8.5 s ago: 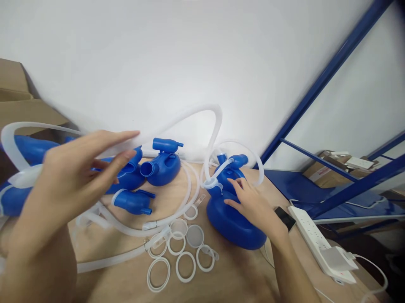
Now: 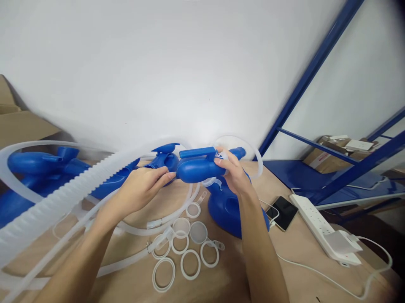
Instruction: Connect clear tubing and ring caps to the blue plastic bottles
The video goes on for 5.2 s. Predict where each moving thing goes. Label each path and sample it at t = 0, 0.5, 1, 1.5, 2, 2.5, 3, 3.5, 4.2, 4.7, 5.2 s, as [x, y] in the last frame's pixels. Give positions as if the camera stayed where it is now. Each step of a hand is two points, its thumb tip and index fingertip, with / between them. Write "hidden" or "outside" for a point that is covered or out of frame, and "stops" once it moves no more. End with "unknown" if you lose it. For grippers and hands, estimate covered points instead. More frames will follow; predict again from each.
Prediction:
blue funnel cup with handle: [200, 167] [196, 172] [199, 159] [222, 150] [222, 153] [212, 166] [211, 159] [214, 160] [206, 163] [208, 161] [213, 162]
clear corrugated tube: [70, 190] [59, 181] [67, 207] [60, 158] [60, 164] [71, 195] [68, 203] [70, 204] [67, 196] [66, 207] [67, 210]
left hand: [174, 173]/[163, 186] [172, 164]/[159, 182] [162, 163]/[164, 158] [173, 160]/[172, 152] [169, 156]/[167, 166] [185, 169]/[180, 184] [186, 161]/[188, 171] [183, 163]/[182, 166] [188, 169]/[186, 180] [189, 166]/[189, 178] [174, 171]/[176, 162]
right hand: [213, 156]/[213, 152] [215, 158]/[209, 159] [217, 150]/[218, 154] [239, 146]/[240, 151] [240, 147]/[237, 148] [233, 161]/[228, 158] [234, 157]/[228, 154] [234, 154]/[231, 153] [225, 157]/[221, 157] [228, 157]/[225, 155] [232, 152]/[228, 152]

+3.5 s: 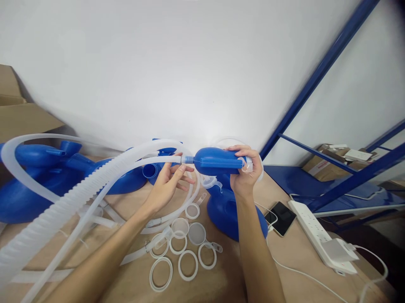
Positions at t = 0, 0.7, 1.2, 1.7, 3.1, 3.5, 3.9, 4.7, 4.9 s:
large blue plastic bottle: [231, 215] [231, 215] [231, 215] [231, 215] [231, 215] [232, 228] [232, 222] [278, 182] [286, 175]
blue funnel cup with handle: [217, 162] [210, 164] [211, 163] [216, 163] [233, 175] [259, 194] [268, 204] [315, 170] [322, 165]
clear corrugated tube: [76, 198] [73, 190] [72, 201] [73, 204] [69, 169] [65, 117] [65, 107] [174, 150] [192, 157]
left hand: [186, 163]/[184, 166] [192, 170]/[189, 180] [193, 167]/[191, 178] [178, 171]/[180, 162] [192, 184]/[187, 182] [216, 197]/[210, 205] [221, 209]/[210, 233] [159, 174]/[169, 138] [176, 180]/[189, 156]
right hand: [238, 157]/[234, 156] [229, 160]/[225, 159] [232, 159]/[228, 158] [236, 155]/[232, 155] unknown

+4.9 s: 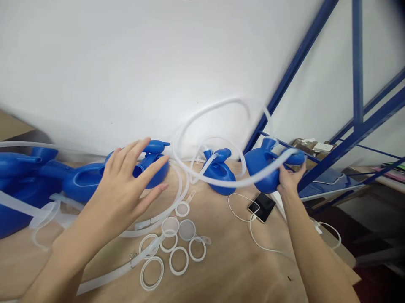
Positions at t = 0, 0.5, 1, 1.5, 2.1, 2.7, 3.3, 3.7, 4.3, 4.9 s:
large blue plastic bottle: [265, 168] [248, 179] stops
blue funnel cup with handle: [292, 157] [261, 161] [255, 160] stops
clear corrugated tube: [177, 157] [171, 156] [167, 149] stops
large blue plastic bottle: [154, 170] [154, 170] [152, 172] [158, 189] [156, 188] [158, 184] [158, 184] [158, 184] [160, 187] [160, 189]
blue funnel cup with handle: [155, 147] [155, 147] [151, 147] [165, 162] [163, 161] [166, 161] stops
small white ring: [182, 209] [182, 209] [182, 209] [182, 209] [183, 215] [177, 196] [139, 171] [129, 178] [129, 180] [130, 181]
clear cap with strap: [183, 209] [183, 209] [183, 209] [183, 209] [184, 215] [180, 197] [188, 198] [195, 208] [193, 213] [193, 213]
left hand: [161, 179]/[171, 155] [135, 189]/[137, 174] [143, 176]/[144, 169] [131, 190]/[141, 180] [152, 191]/[160, 173] [177, 201]/[173, 201] [140, 182]/[135, 184] [135, 184]/[133, 171] [135, 186]/[136, 172] [151, 196]/[150, 186]
right hand: [275, 160]/[303, 160] [249, 167]/[270, 164] [251, 174]/[250, 172] [187, 219]/[186, 217] [188, 219]/[188, 220] [181, 207]/[186, 204] [191, 213]/[176, 182] [194, 216]/[189, 205] [175, 185]/[179, 166] [168, 194]/[170, 168]

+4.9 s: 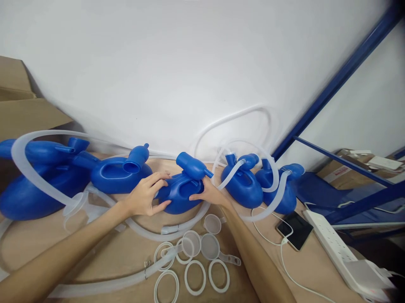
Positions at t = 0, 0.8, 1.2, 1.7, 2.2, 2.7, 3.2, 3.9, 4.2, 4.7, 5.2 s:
large blue plastic bottle: [180, 194] [182, 200] [177, 200] [176, 205] stops
blue funnel cup with handle: [192, 165] [192, 165] [192, 165] [192, 165] [192, 165] [192, 165] [192, 165] [184, 168] [183, 164] [192, 171] [183, 186]
small white ring: [150, 181] [151, 184] [143, 179] [141, 181] [138, 184] stops
clear cap with strap: [213, 224] [213, 224] [210, 224] [212, 213] [215, 213] [218, 212] stops
large white ring: [219, 276] [219, 276] [219, 276] [219, 276] [219, 276] [218, 280] [217, 283] [152, 160] [158, 165] [166, 159] [152, 185]
left hand: [169, 199]/[169, 187] [166, 189]/[166, 182] [160, 186]/[160, 174] [180, 174]/[178, 167] [179, 257]/[189, 257] [191, 257]/[198, 245] [202, 270]/[208, 254] [165, 162]/[164, 160] [168, 164]/[167, 160] [174, 170]/[174, 146] [185, 193]/[176, 155]
right hand: [186, 198]/[189, 169] [210, 211]/[206, 190] [212, 238]/[207, 214] [215, 220]/[213, 213] [211, 225]/[207, 209] [220, 282]/[214, 279] [222, 293]/[224, 295] [183, 177]/[189, 159] [182, 166]/[187, 155] [200, 177]/[194, 155] [199, 179]/[178, 168]

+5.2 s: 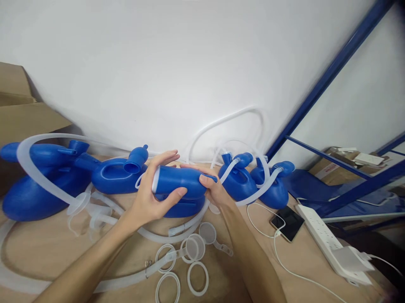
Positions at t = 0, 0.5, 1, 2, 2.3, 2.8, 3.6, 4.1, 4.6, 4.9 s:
blue funnel cup with handle: [182, 182] [176, 179] [164, 171] [180, 182] [204, 176] [188, 190] [184, 180] [174, 170] [161, 160] [168, 163]
clear cap with strap: [215, 207] [215, 207] [217, 202] [199, 185] [243, 179] [230, 179] [213, 178] [204, 167] [185, 150] [192, 154]
large white ring: [156, 179] [167, 167] [158, 149] [194, 184] [203, 186] [219, 190] [209, 178] [201, 166] [183, 150] [190, 154]
left hand: [184, 188]/[176, 155] [181, 184]/[167, 143] [160, 160]/[162, 150] [185, 191]/[194, 186] [195, 201]/[181, 154] [196, 196]/[181, 168] [191, 184]/[175, 162] [182, 174]/[165, 154] [169, 160]/[149, 147] [175, 165]/[157, 151]
right hand: [197, 175]/[177, 167] [208, 203]/[206, 194] [214, 207]/[220, 209] [186, 188]/[187, 170] [229, 170]/[220, 165] unknown

